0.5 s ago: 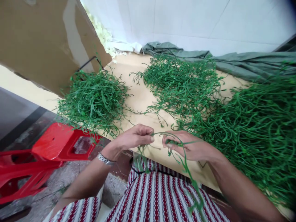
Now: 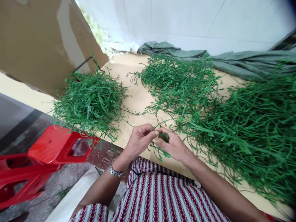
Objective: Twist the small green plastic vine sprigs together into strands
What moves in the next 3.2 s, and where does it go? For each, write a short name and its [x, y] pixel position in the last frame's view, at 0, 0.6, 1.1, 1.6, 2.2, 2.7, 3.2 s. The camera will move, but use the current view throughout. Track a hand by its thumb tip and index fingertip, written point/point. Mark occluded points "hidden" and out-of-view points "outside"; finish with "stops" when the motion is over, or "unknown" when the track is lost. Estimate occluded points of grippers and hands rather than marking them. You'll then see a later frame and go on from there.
branched green plastic vine stem: [155, 129] [154, 126] [153, 125] [145, 114] [153, 124] [162, 131] [157, 118]
small bunch of green plastic sprigs: [162, 142] [160, 144] [160, 146] [162, 148] [158, 148] [160, 152] [159, 143]
left hand: [160, 131]/[150, 140] [156, 131]/[153, 137] [156, 133]/[153, 139] [153, 131]/[150, 137] [154, 127]/[152, 135] [161, 133]/[160, 140] [158, 122]/[156, 128]
right hand: [152, 141]/[152, 137] [153, 141]/[147, 144] [153, 146]/[150, 147] [153, 147]/[157, 149] [152, 142]/[150, 147] [154, 150]/[153, 150] [151, 143]/[155, 147]

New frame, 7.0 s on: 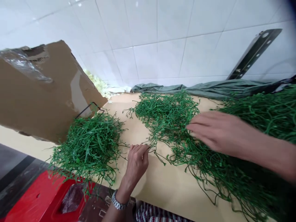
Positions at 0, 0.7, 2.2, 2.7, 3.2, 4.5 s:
cluster of budded green vine sprigs: hidden hidden [117, 127] [123, 135] [143, 133] hidden
left hand: [148, 150]/[152, 151] [141, 164]/[145, 159] [106, 130]/[107, 131] [110, 132]/[112, 134] [127, 120]/[128, 121] [134, 150]/[133, 151]
right hand: [186, 136]/[180, 134] [164, 135]/[162, 131] [173, 112]/[170, 108] [175, 121]/[171, 109] [151, 144]/[142, 132] [178, 145]/[173, 146]

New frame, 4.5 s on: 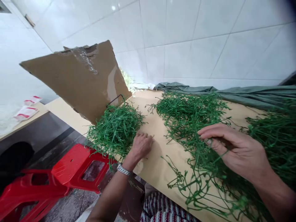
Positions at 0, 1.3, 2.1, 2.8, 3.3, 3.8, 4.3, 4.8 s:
small bunch of green plastic sprigs: [203, 151] [185, 140] [203, 153] [211, 158] [219, 165] [209, 166] [231, 165] [206, 163]
left hand: [153, 140]/[151, 141] [179, 137]/[180, 139] [196, 149]/[198, 153] [206, 155]/[211, 160] [211, 163]/[210, 164] [203, 164]/[201, 172] [207, 162]/[206, 169] [200, 150]/[200, 154]
right hand: [207, 139]/[202, 139] [193, 152]/[186, 149] [212, 151]/[207, 149] [218, 158]/[210, 157] [215, 163]/[207, 152] [215, 168]/[204, 164] [228, 167]/[222, 173] [199, 164]/[195, 154]

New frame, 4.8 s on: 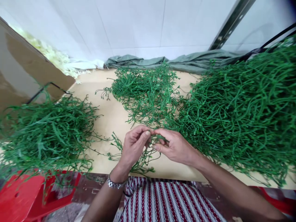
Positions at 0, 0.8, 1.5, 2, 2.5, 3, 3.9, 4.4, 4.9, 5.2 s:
small bunch of green plastic sprigs: [160, 141] [161, 144] [162, 145] [164, 159] [170, 155] [178, 129] [154, 137] [158, 141] [184, 123] [185, 121]
left hand: [151, 132]/[153, 135] [154, 145]/[154, 143] [156, 147]/[155, 149] [159, 160]/[155, 169] [159, 161]/[153, 166] [155, 136]/[151, 139] [148, 130]/[145, 132] [148, 126]/[144, 130] [137, 118]/[132, 122] [142, 120]/[139, 122]
right hand: [155, 144]/[151, 135] [155, 147]/[155, 145] [156, 150]/[158, 148] [162, 161]/[170, 163] [164, 163]/[169, 164] [170, 129]/[175, 136] [148, 138]/[145, 140] [150, 143]/[147, 149] [179, 120]/[173, 124] [176, 122]/[170, 125]

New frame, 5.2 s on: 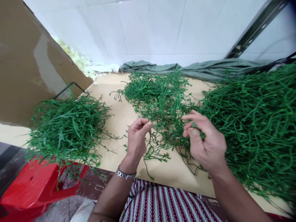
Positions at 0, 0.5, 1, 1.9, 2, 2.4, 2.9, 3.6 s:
small bunch of green plastic sprigs: [197, 129] [161, 138] [161, 136] [159, 141] [159, 140] [162, 143] [160, 146] [161, 142]
left hand: [153, 123]/[149, 125] [154, 127]/[153, 124] [154, 139]/[154, 131] [155, 145]/[152, 143] [155, 145]/[152, 143] [155, 143]/[152, 142] [152, 144]/[152, 146] [153, 146]/[152, 146]
right hand: [188, 129]/[181, 131] [154, 141]/[154, 139] [154, 138]/[154, 137] [152, 149]/[147, 134] [151, 149]/[147, 135] [153, 145]/[153, 140] [156, 148]/[154, 144] [157, 145]/[158, 146]

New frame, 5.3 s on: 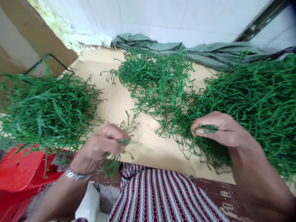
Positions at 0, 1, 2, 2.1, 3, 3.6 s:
small bunch of green plastic sprigs: [207, 129] [162, 131] [172, 114] [167, 115] [168, 119] [195, 148]
left hand: [146, 140]/[126, 146] [156, 126]/[150, 132] [150, 109]/[143, 117] [151, 103]/[144, 111] [161, 97]/[155, 105] [181, 108]/[181, 114]
right hand: [182, 135]/[184, 144] [156, 134]/[158, 137] [163, 117]/[160, 117] [155, 119]/[153, 110] [164, 119]/[162, 122] [184, 147]/[182, 148]

